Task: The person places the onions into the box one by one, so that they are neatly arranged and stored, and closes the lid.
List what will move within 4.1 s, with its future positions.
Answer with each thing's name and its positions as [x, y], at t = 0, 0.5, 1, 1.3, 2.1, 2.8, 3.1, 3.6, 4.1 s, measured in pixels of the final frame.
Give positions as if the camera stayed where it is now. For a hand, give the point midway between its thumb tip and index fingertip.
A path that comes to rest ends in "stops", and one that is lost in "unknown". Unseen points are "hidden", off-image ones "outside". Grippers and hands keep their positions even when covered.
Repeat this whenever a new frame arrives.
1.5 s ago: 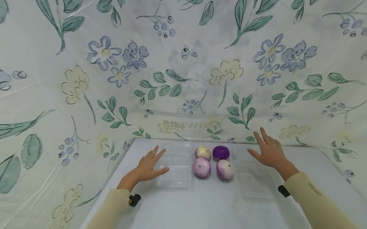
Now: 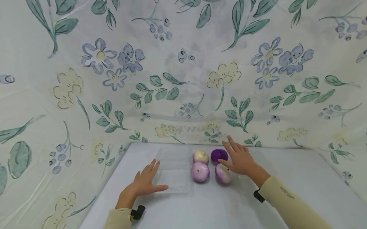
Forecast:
light purple onion: [200, 172] [200, 172] [200, 172] [200, 172] [200, 172] [198, 175] [198, 177] [198, 177] [198, 181]
right hand: [211, 151] [198, 157] [190, 162] [188, 164] [185, 168] [185, 175] [184, 177] [183, 178] [185, 182]

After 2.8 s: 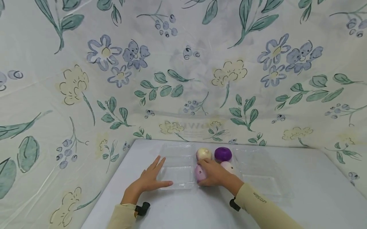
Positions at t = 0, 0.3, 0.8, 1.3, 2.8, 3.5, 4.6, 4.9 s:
light purple onion: [202, 172] [202, 175] [202, 175] [202, 179] [200, 169] [195, 167] [186, 163] [181, 165]
right hand: [188, 172] [187, 174] [187, 175] [188, 180] [184, 170] [180, 167] [171, 163] [167, 164]

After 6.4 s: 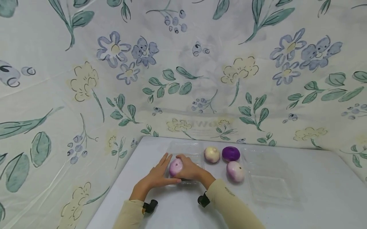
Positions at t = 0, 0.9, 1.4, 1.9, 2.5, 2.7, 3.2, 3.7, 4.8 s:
right hand: [166, 166] [163, 167] [163, 168] [161, 169] [163, 168] [164, 167] [170, 164] [176, 157] [191, 154]

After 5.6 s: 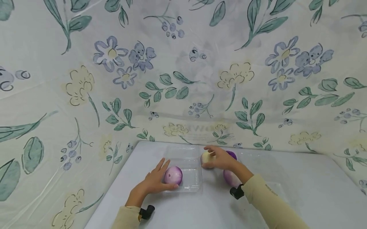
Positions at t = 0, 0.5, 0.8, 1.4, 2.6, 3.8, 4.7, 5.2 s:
cream yellow onion: [209, 159] [209, 159] [209, 159] [208, 159] [206, 165] [210, 159] [205, 159] [200, 162]
right hand: [194, 156] [197, 152] [197, 153] [195, 154] [192, 166] [197, 159] [190, 159] [185, 162]

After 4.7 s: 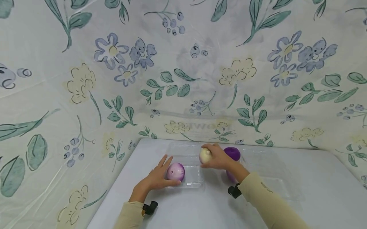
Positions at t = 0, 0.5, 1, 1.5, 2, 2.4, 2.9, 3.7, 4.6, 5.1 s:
cream yellow onion: [206, 156] [201, 159] [197, 160] [193, 163] [191, 168] stops
right hand: [191, 156] [187, 159] [183, 160] [179, 163] [176, 168] stops

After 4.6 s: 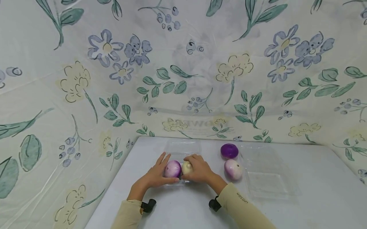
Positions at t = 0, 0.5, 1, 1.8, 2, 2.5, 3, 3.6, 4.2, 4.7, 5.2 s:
right hand: [174, 168] [174, 167] [174, 168] [174, 166] [176, 161] [186, 150] [189, 150] stops

